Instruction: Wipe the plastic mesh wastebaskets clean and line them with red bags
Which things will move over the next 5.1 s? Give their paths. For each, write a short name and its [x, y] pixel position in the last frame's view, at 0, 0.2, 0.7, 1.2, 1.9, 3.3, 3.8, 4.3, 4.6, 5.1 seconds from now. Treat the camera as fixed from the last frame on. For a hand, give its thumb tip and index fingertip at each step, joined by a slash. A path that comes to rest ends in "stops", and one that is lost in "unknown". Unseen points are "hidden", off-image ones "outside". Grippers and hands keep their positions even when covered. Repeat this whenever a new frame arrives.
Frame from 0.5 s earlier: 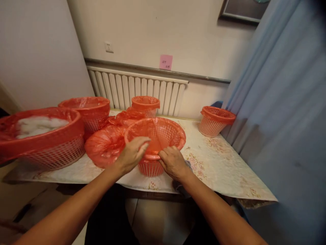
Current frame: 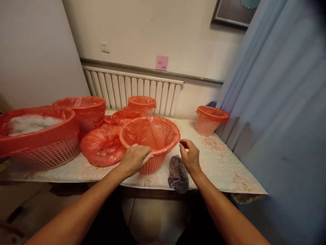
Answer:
left hand: [153, 155]/[147, 156] [153, 156]/[147, 156] [138, 153]/[139, 152] [144, 154]/[144, 156] [154, 156]/[153, 154] [146, 153]/[146, 153] [143, 153]/[142, 155] stops
right hand: [182, 145]/[179, 142] [178, 149]/[174, 143] [162, 153]/[167, 152] [160, 156]/[161, 151] [159, 152]/[162, 153] [167, 152]/[169, 149] [175, 145]/[174, 148] [177, 144]/[176, 147] [178, 145]/[176, 148] [179, 142]/[177, 144]

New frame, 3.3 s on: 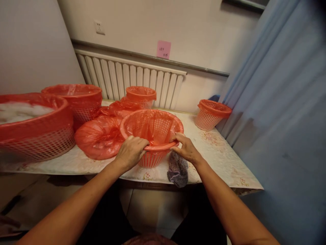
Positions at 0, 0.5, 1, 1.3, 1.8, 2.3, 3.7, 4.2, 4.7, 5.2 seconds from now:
left hand: [146, 147]/[146, 148] [142, 148]/[141, 149] [142, 147]/[141, 151] [142, 148]/[141, 151] [143, 147]/[142, 151] [143, 147]/[141, 151] [145, 146]/[142, 148] [142, 147]/[134, 146] [139, 144]/[130, 142] [136, 142]/[131, 135]
right hand: [168, 148]/[170, 144] [177, 140]/[175, 143] [179, 139]/[177, 142] [180, 140]/[177, 143] [181, 137]/[179, 139] [176, 142]/[178, 144] [158, 149]/[162, 150] [160, 148]/[167, 148] [160, 146]/[169, 148] [157, 146]/[165, 148]

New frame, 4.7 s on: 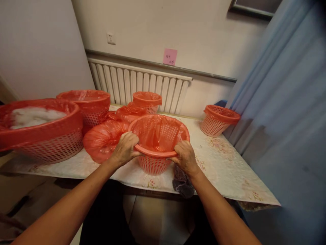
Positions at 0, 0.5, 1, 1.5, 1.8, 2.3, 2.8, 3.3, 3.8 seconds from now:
left hand: [145, 150]/[136, 147] [142, 148]/[137, 140] [138, 142]/[138, 133] [139, 147]/[142, 130] [156, 154]/[153, 156] [143, 149]/[144, 152] [139, 149]/[145, 143] [151, 154]/[155, 150] [151, 155]/[154, 151]
right hand: [167, 153]/[176, 156] [164, 152]/[172, 155] [156, 153]/[163, 154] [155, 154]/[161, 154] [153, 155]/[159, 154] [165, 158]/[166, 149] [161, 154]/[164, 152] [162, 156]/[163, 152] [166, 149]/[167, 154]

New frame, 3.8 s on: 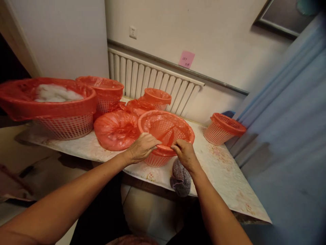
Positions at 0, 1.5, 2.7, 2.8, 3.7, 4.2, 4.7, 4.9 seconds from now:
left hand: [158, 147]/[161, 145] [161, 147]/[164, 145] [158, 144]/[156, 146] [158, 143]/[155, 146] [166, 150]/[163, 150] [156, 146]/[153, 145] [160, 152]/[164, 145] [163, 151]/[162, 150]
right hand: [172, 145]/[173, 150] [172, 141]/[173, 146] [176, 148]/[179, 150] [175, 148]/[180, 150] [163, 149]/[167, 150] [174, 152]/[176, 151] [171, 148]/[171, 151] [167, 149]/[166, 152]

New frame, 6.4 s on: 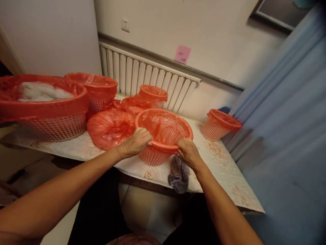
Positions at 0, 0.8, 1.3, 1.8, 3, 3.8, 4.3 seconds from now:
left hand: [153, 143]/[150, 144] [153, 142]/[151, 144] [159, 146]/[162, 144] [150, 139]/[151, 141] [157, 146]/[159, 142] [164, 146]/[163, 144] [154, 140]/[156, 138]
right hand: [175, 146]/[176, 149] [171, 145]/[173, 149] [163, 143]/[164, 147] [175, 144]/[177, 147] [170, 144]/[170, 148] [166, 143]/[169, 146] [167, 145]/[170, 146]

